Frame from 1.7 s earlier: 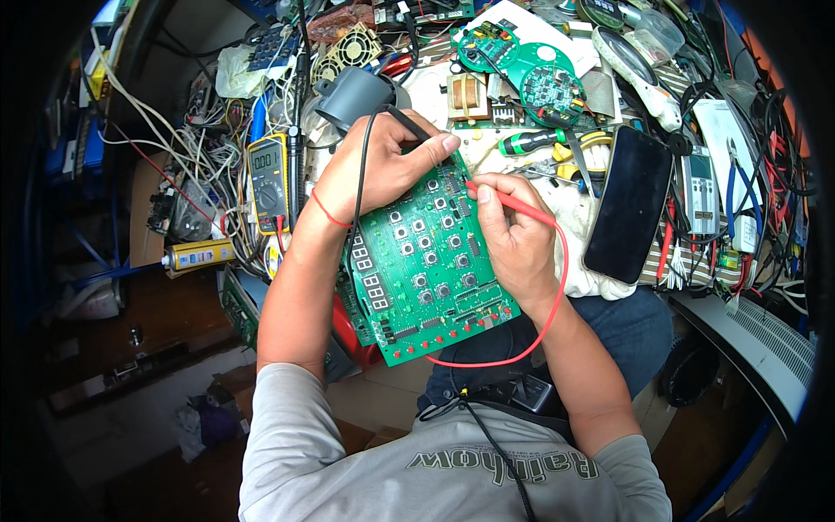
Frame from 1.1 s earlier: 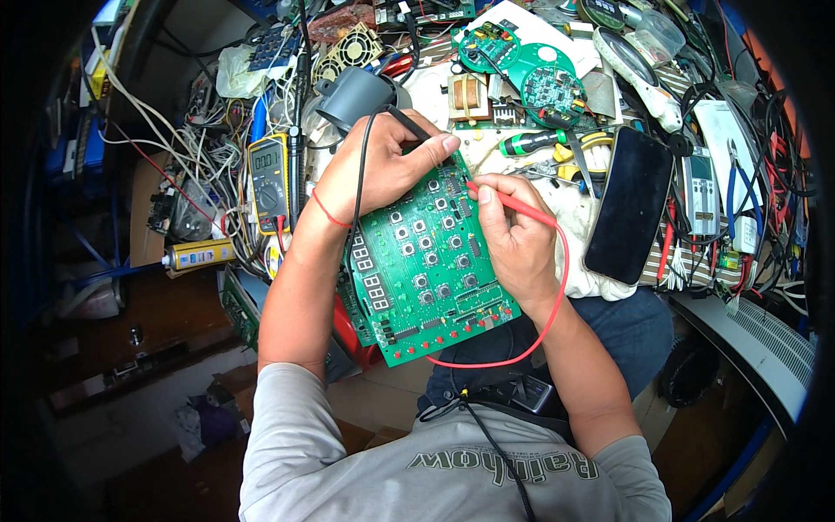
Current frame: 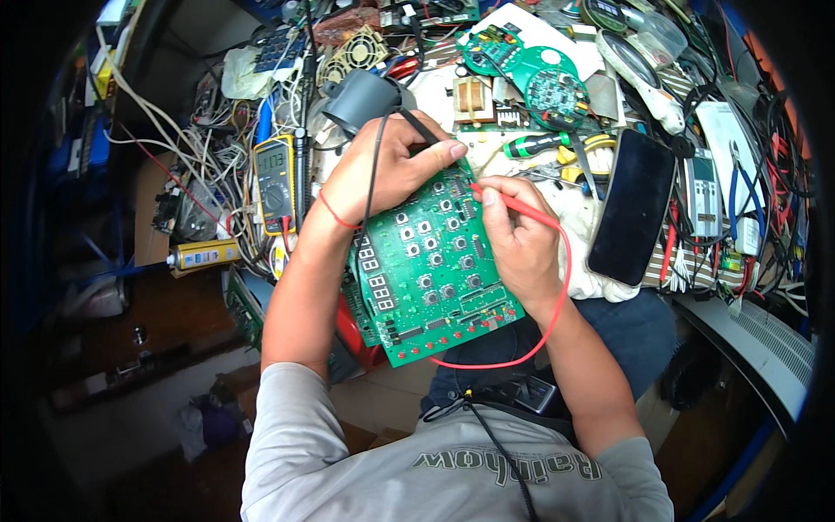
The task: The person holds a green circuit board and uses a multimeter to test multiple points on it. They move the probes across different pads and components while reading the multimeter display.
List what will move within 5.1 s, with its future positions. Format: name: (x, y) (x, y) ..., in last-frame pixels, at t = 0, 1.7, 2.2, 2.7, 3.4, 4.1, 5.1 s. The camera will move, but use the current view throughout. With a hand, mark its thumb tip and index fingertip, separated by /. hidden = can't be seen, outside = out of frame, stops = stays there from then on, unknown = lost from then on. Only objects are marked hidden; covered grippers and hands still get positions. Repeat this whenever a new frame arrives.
red multimeter probe: (517, 205) hidden (520, 204) (515, 205) (560, 282) (535, 484) (669, 386)
black multimeter probe: (420, 128) (425, 125) (424, 125) (405, 123) (260, 288) (503, 454) (669, 372)
left hand: (463, 149)/(450, 146) (466, 150)/(447, 150) (466, 149)/(447, 148) (446, 137)/(444, 144) (282, 273)/(295, 241) (542, 415)/(561, 386) (523, 405)/(542, 379)

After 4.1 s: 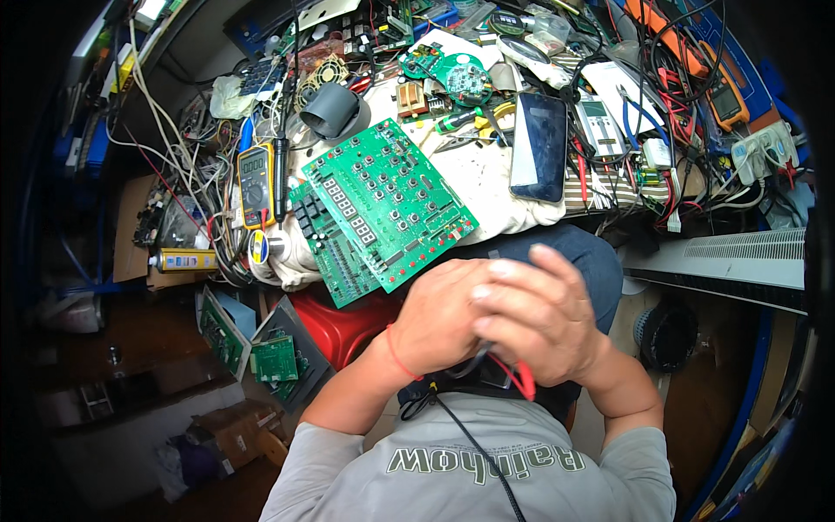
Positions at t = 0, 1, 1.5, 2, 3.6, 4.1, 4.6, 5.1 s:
red multimeter probe: (519, 372) (638, 318) hidden hidden hidden hidden hidden hidden
black multimeter probe: (479, 355) (633, 306) hidden hidden hidden hidden hidden hidden
left hand: (507, 318)/(513, 280) (488, 322)/(499, 294) (351, 226)/(316, 192) (357, 230)/(312, 194) (345, 220)/(311, 184) (350, 221)/(313, 188) (367, 260)/(325, 215) (482, 248)/(488, 226)
right hand: (497, 338)/(485, 316) (639, 313)/(632, 296) (610, 279)/(603, 248) (484, 250)/(485, 210) (469, 269)/(463, 242) (546, 235)/(545, 220) (559, 205)/(561, 197) (571, 221)/(559, 208)

